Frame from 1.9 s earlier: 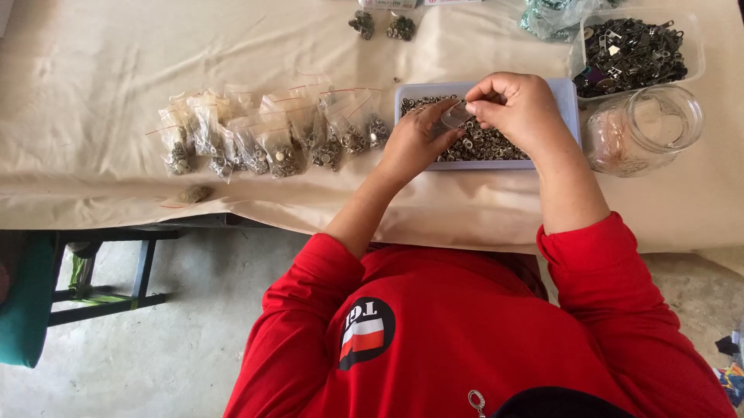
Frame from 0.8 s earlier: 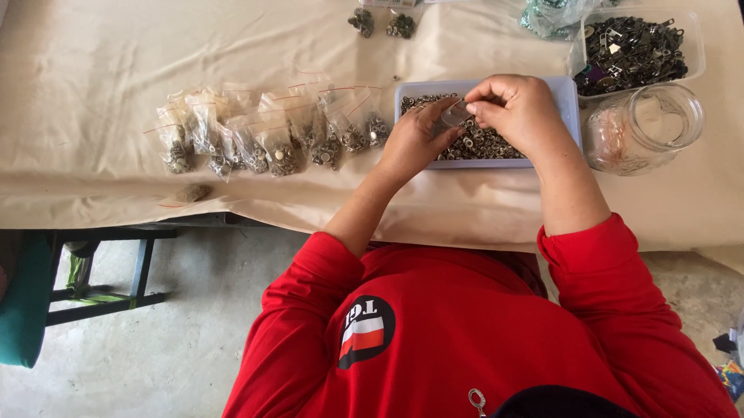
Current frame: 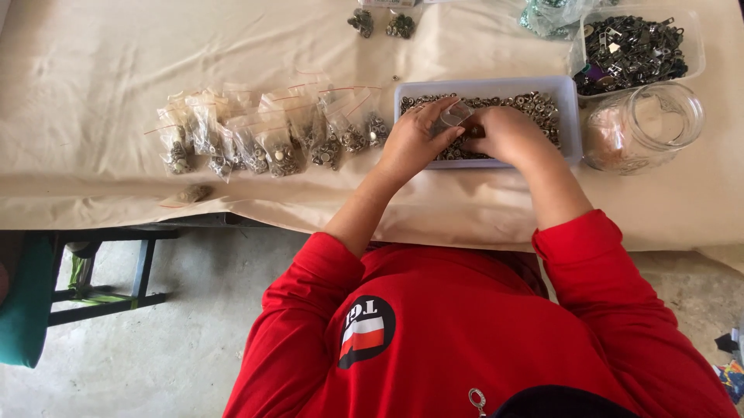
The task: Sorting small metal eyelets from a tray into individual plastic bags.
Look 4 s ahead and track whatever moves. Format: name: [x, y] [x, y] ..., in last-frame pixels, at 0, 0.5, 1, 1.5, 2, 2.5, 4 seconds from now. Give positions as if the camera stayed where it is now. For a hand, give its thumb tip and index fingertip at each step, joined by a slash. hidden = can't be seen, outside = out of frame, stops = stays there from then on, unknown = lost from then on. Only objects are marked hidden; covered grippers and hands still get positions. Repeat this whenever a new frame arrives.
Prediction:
right hand: [462, 145]/[465, 133] [493, 102]/[488, 99] [506, 91]/[498, 87] [484, 99]/[483, 90] [476, 101]/[472, 95] [480, 100]/[475, 91] [492, 117]/[485, 108]

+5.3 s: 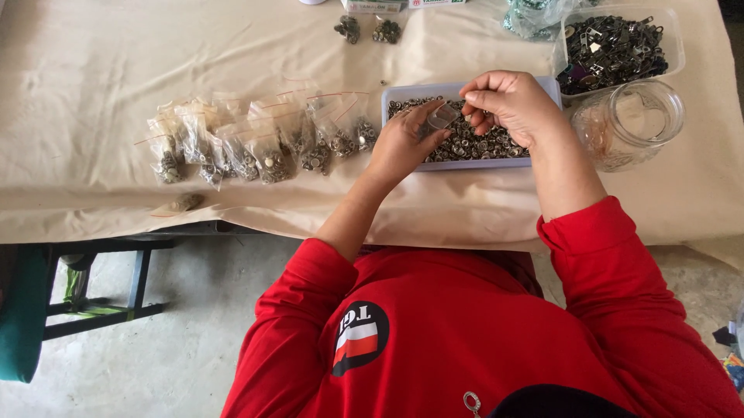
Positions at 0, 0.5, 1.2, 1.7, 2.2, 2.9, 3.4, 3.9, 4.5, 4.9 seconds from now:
right hand: [467, 99]/[462, 96] [457, 102]/[450, 100] [464, 102]/[454, 87] [472, 103]/[443, 94] [461, 107]/[435, 97] [459, 127]/[445, 118] [473, 107]/[471, 98] [457, 96]/[453, 82] [455, 100]/[445, 97] [450, 109]/[443, 98]

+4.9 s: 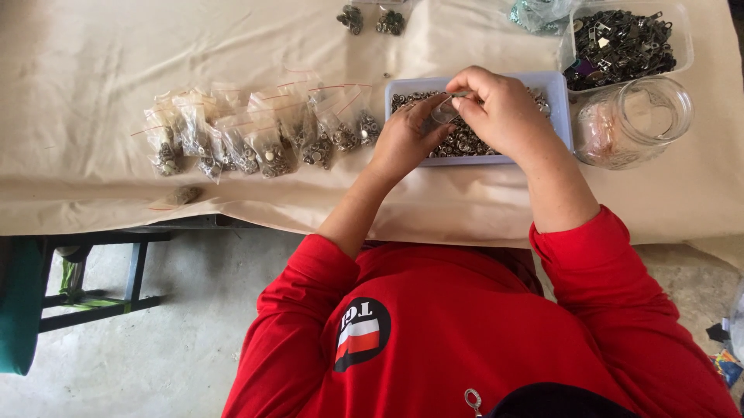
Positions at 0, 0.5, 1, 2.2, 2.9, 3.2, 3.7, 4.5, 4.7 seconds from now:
small clear zip bag: [445, 110] [454, 100] [457, 127] [255, 59] [269, 74] stops
small clear zip bag: hidden hidden hidden hidden hidden hidden [605, 122] [479, 162] [473, 174]
left hand: [450, 129]/[446, 95] [457, 119]/[454, 73] [463, 155]/[469, 141] [240, 45]/[251, 38] [257, 64]/[232, 26] [322, 70]/[303, 30] [473, 158]/[479, 112] [469, 164]/[460, 164] [469, 178]/[469, 169]
right hand: [458, 103]/[451, 92] [468, 107]/[466, 101] [469, 108]/[476, 110] [548, 194]/[544, 185] [648, 111]/[638, 99] [655, 119]/[629, 131] [618, 110]/[626, 109] [481, 173]/[480, 156] [480, 182]/[477, 173]

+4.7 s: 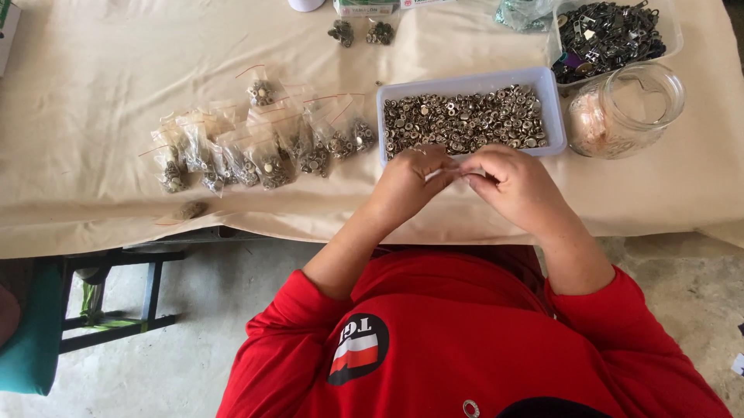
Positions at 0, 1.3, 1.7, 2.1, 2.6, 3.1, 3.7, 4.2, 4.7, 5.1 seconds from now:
small clear zip bag: [460, 171] [401, 114] [423, 93] [434, 106] [434, 110] stops
left hand: [456, 174]/[457, 166] [411, 116]/[406, 81] [433, 102]/[425, 76] [452, 120]/[439, 86] [449, 123]/[438, 88] [451, 129]/[442, 93] stops
right hand: [468, 177]/[463, 168] [438, 117]/[415, 115] [463, 143]/[448, 127] [467, 137]/[461, 132] [479, 108]/[475, 101] [470, 100]/[463, 91] [460, 102]/[449, 93] [464, 93]/[458, 82] [460, 99]/[447, 96] [461, 100]/[446, 95]

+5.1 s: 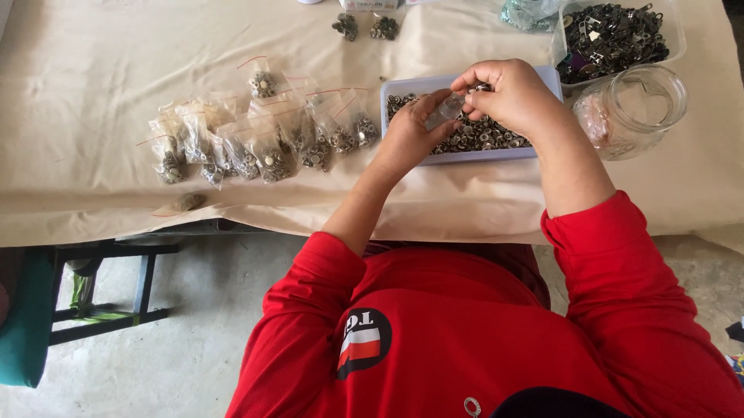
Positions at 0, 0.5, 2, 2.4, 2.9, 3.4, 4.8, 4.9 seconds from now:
right hand: [469, 98]/[454, 92] [482, 95]/[455, 93] [469, 90]/[462, 83] [468, 90]/[457, 83] [469, 88]/[457, 81] [476, 98]/[453, 86] [468, 122]/[471, 116] [469, 114]/[473, 111]

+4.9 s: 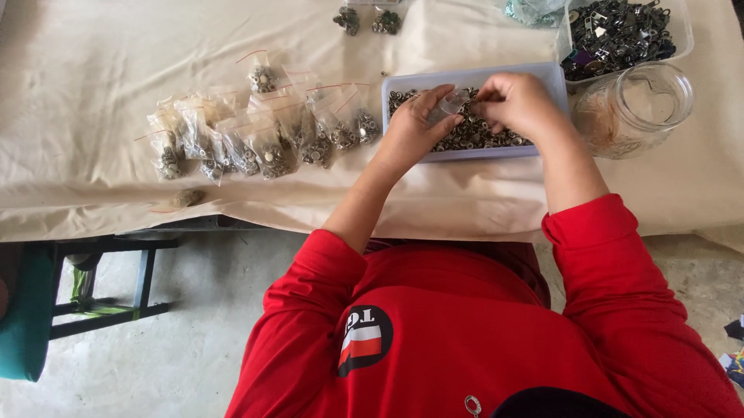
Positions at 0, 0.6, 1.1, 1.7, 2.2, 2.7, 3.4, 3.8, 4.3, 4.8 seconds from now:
right hand: [472, 111]/[476, 108] [475, 91]/[477, 85] [470, 92]/[471, 86] [466, 86]/[469, 81] [470, 85]/[472, 75] [467, 88]/[467, 85] [464, 134]/[461, 123] [475, 112]/[473, 105] [487, 92]/[489, 78] [465, 98]/[457, 91]

